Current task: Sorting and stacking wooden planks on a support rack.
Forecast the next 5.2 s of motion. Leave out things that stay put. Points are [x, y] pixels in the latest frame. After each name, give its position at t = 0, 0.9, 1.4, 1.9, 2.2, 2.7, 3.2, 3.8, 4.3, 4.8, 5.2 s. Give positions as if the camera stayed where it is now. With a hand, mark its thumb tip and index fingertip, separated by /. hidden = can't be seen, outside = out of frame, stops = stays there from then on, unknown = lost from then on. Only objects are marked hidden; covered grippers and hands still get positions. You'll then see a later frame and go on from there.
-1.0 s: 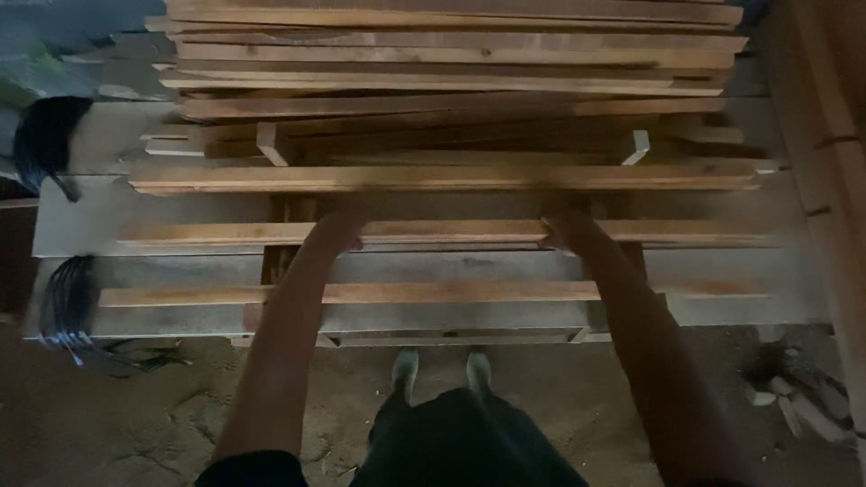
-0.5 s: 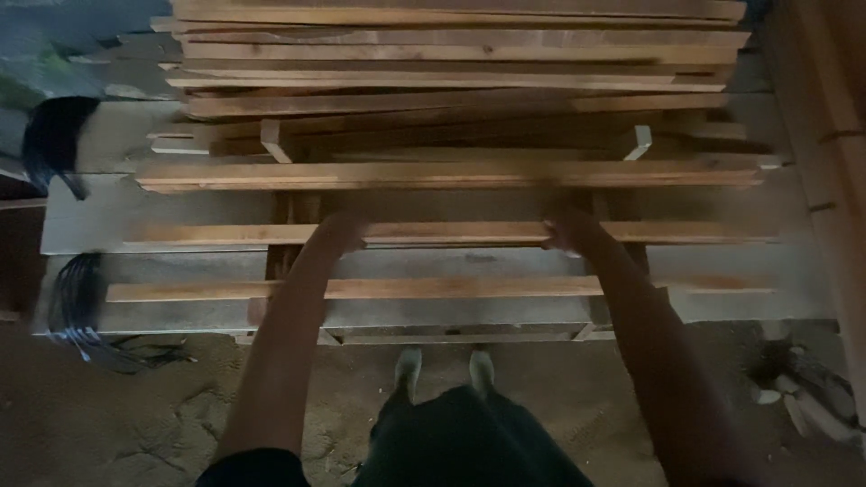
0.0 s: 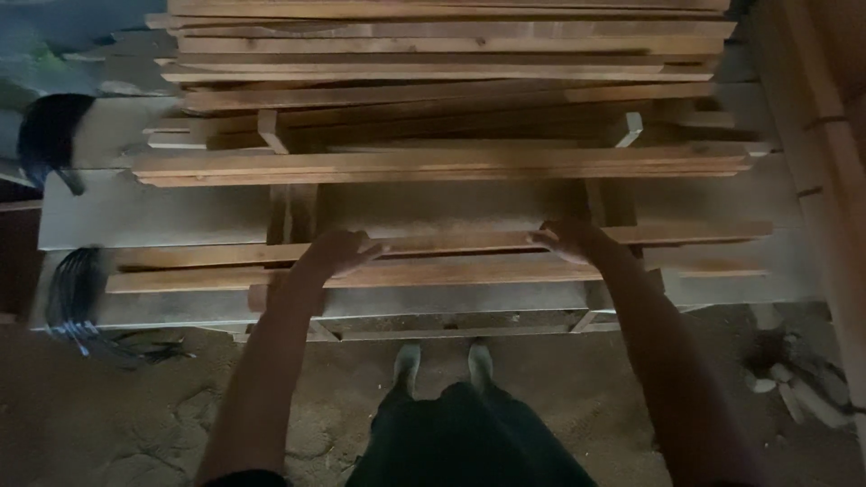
bunch of long wooden planks: [445, 243] [444, 256] [449, 251] [449, 249] [447, 252] [450, 261] [448, 256] [445, 201] stops
bunch of long wooden planks: [444, 165] [444, 165] [444, 165] [444, 165] [444, 165] [444, 165] [444, 165] [447, 140] [446, 145] [446, 139] [449, 147]
left hand: [384, 251]/[360, 250] [430, 288]/[413, 249] [365, 287]/[348, 251] [358, 287]/[347, 247] [338, 288]/[327, 262] [382, 263]/[375, 252] [430, 251]/[422, 252] [380, 187]/[383, 163] [370, 200]/[369, 177] [376, 188]/[376, 165] [393, 198]/[379, 176]
right hand: [529, 242]/[543, 236] [474, 273]/[483, 253] [532, 281]/[550, 243] [538, 282]/[548, 244] [559, 283]/[573, 235] [535, 275]/[537, 257] [476, 245]/[497, 258] [515, 177]/[512, 154] [521, 188]/[519, 166] [513, 183]/[518, 159] [513, 168]/[522, 180]

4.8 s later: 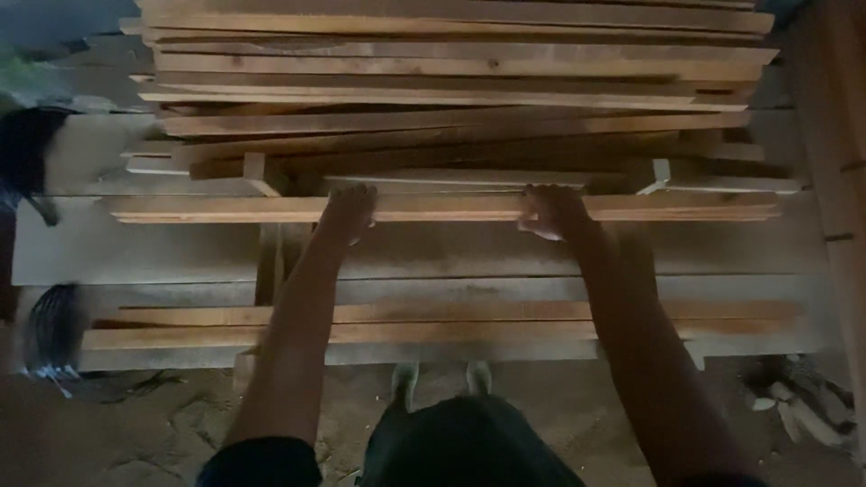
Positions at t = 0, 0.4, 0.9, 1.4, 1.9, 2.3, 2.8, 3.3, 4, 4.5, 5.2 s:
bunch of long wooden planks: [445, 207] [448, 223] [449, 250] [445, 261] [434, 261] [436, 257] [440, 251] [441, 255] [443, 262] [441, 254] [453, 257]
left hand: [370, 219]/[369, 193] [387, 241]/[372, 214] [404, 257]/[374, 245] [383, 267]/[377, 261] [367, 267]/[360, 270] [369, 261]/[364, 256] [349, 245]/[339, 244] [328, 252]/[314, 252] [406, 255]/[403, 259] [327, 248]/[315, 250] [330, 256]/[321, 260]
right hand: [521, 225]/[527, 195] [521, 211]/[530, 221] [529, 237]/[538, 249] [522, 246]/[528, 250] [529, 258]/[534, 256] [516, 262]/[526, 249] [549, 252]/[555, 261] [574, 245]/[589, 260] [488, 258]/[505, 268] [568, 238]/[564, 244] [587, 243]/[599, 228]

